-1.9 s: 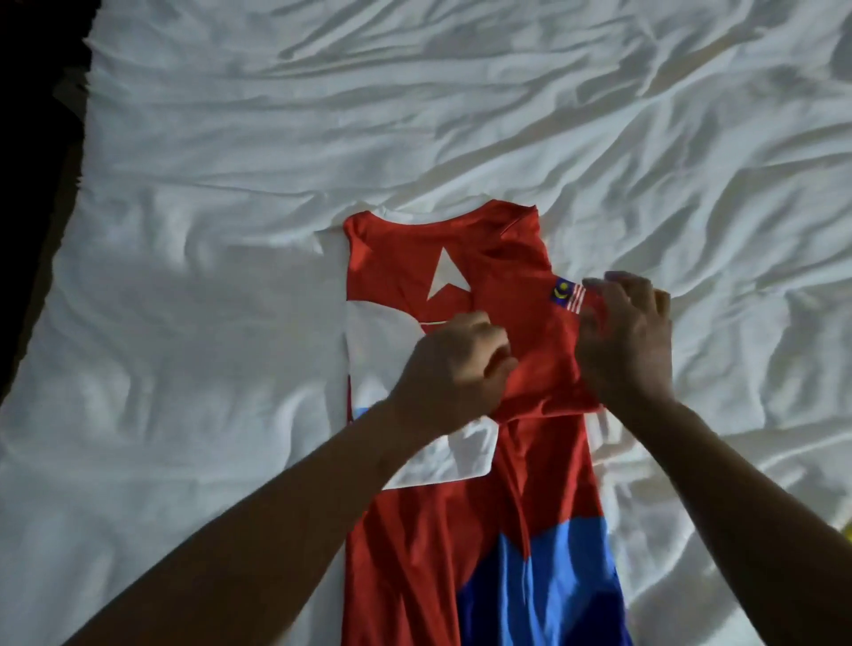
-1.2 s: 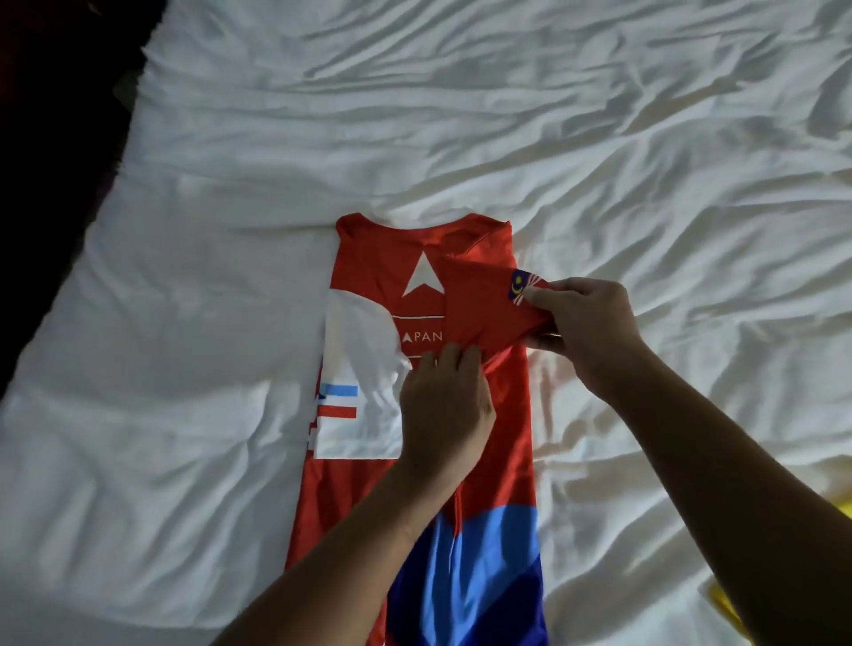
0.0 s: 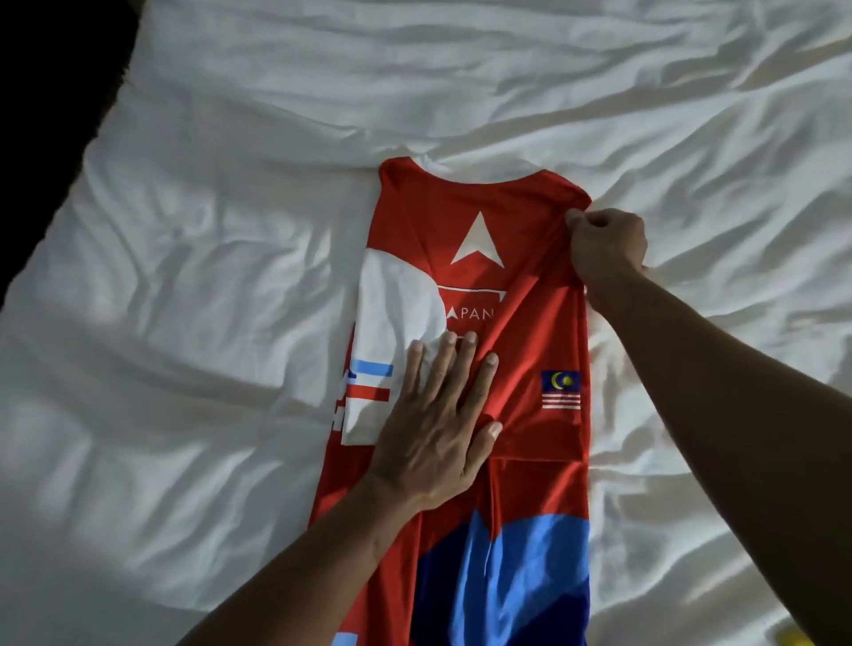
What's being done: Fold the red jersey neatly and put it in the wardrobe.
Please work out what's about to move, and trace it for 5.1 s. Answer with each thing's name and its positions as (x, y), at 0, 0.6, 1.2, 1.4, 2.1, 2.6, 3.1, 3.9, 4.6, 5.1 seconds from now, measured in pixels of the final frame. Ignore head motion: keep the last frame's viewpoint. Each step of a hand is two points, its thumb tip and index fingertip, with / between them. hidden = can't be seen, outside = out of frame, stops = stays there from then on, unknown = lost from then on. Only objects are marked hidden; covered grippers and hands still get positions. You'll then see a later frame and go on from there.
red jersey with white collar: (459, 499) (451, 527) (439, 557) (440, 569) (432, 616) (467, 397) (473, 334) (474, 321) (463, 322) (454, 315)
left hand: (493, 420)/(483, 353) (450, 546)/(439, 475) outside outside outside (375, 305)/(391, 299) (400, 199)/(396, 185) (427, 249)/(419, 205) (563, 283)/(527, 292) (563, 264)/(544, 262)
right hand: (575, 208)/(575, 223) (487, 538)/(508, 474) outside outside outside (577, 332)/(557, 317) (588, 205)/(578, 185) (518, 264)/(546, 226) (557, 379)/(588, 369) (544, 361)/(550, 382)

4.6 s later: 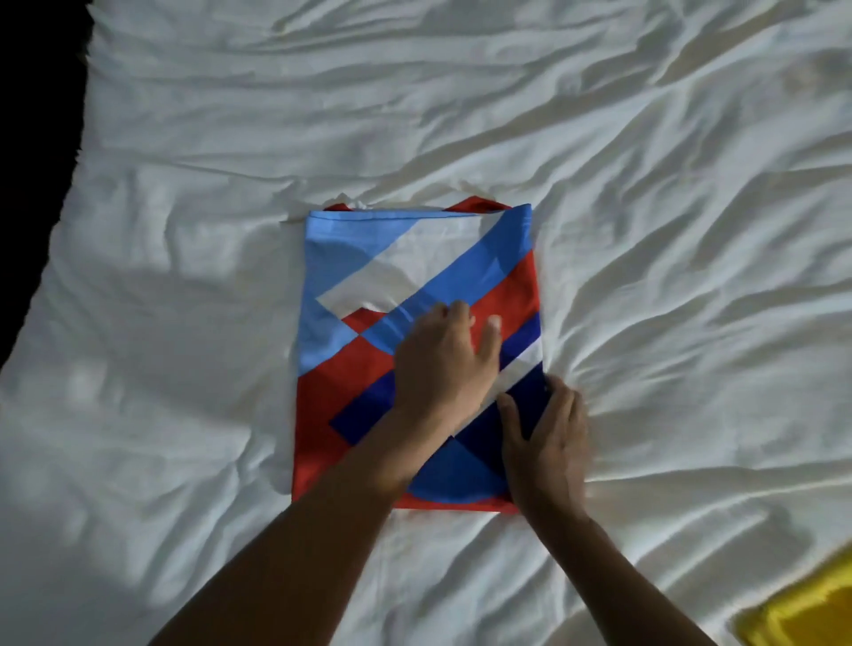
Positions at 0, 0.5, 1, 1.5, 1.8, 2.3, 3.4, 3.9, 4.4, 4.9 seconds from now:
red jersey with white collar: (415, 353) (399, 353) (241, 351) (193, 357) (178, 363) (169, 412) (160, 410) (167, 410) (94, 417) hidden
left hand: (494, 311)/(467, 320) (501, 287)/(485, 286) (204, 267)/(212, 267) (84, 297)/(100, 301) (89, 350)/(106, 359) (77, 396)/(98, 407) (116, 366)/(108, 320) (87, 393)/(77, 366) (12, 301)/(49, 298) unknown
right hand: (508, 398)/(540, 383) (482, 390)/(492, 409) (160, 392)/(173, 394) (41, 407)/(52, 417) (243, 376)/(296, 374) (233, 426)/(255, 445) (192, 372)/(235, 323) (218, 407)/(283, 360) (154, 314)/(168, 315) unknown

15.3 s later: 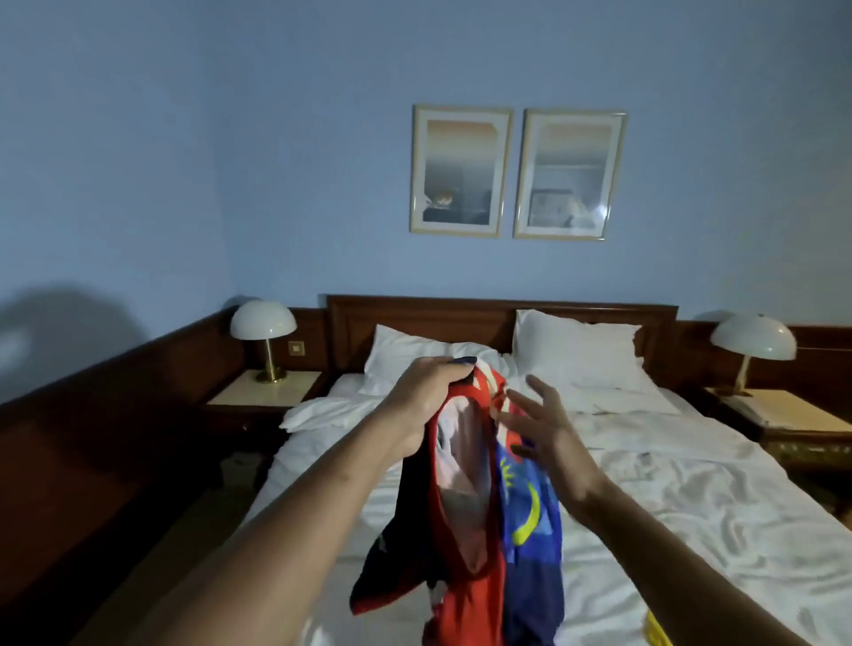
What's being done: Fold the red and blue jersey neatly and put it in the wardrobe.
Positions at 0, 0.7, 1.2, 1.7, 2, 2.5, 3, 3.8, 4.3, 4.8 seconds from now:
red and blue flag-print jersey: (473, 526) (453, 521) (429, 496) (399, 477) (414, 512) (397, 518) (398, 563) outside outside outside
left hand: (472, 372)/(480, 378) (404, 388)/(399, 386) (437, 311)/(443, 322) (419, 290)/(421, 311) (334, 319)/(318, 330) (330, 348)/(316, 335) (320, 413)/(317, 419) (212, 457)/(215, 480) (255, 481)/(253, 497) (311, 492)/(306, 507)
right hand: (494, 418)/(519, 376) (527, 438)/(525, 398) (484, 454)/(489, 442) (440, 431)/(442, 446) (484, 379)/(479, 392) (508, 370)/(501, 371) (511, 393)/(498, 383) (583, 534)/(581, 567) (504, 522)/(507, 544) (481, 520)/(475, 527)

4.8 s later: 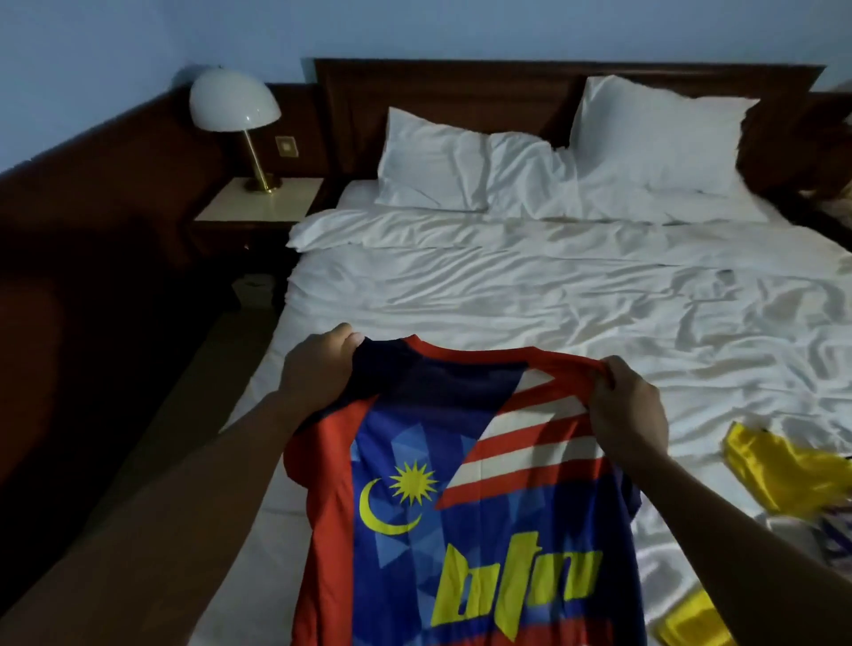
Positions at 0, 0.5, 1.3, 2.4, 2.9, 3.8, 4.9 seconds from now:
red and blue flag-print jersey: (473, 539) (462, 498) (464, 493) (468, 512) (475, 512) (490, 510) (478, 525)
left hand: (353, 336)/(349, 355) (384, 372)/(380, 385) (434, 405)/(430, 396) (524, 450)/(519, 424) (535, 435)/(528, 421) (650, 529)/(628, 507) (551, 482)/(544, 459)
right hand: (607, 374)/(596, 381) (533, 384)/(527, 392) (510, 415)/(516, 411) (620, 479)/(626, 493) (662, 465)/(649, 479) (661, 467)/(665, 476) (606, 499)/(619, 475)

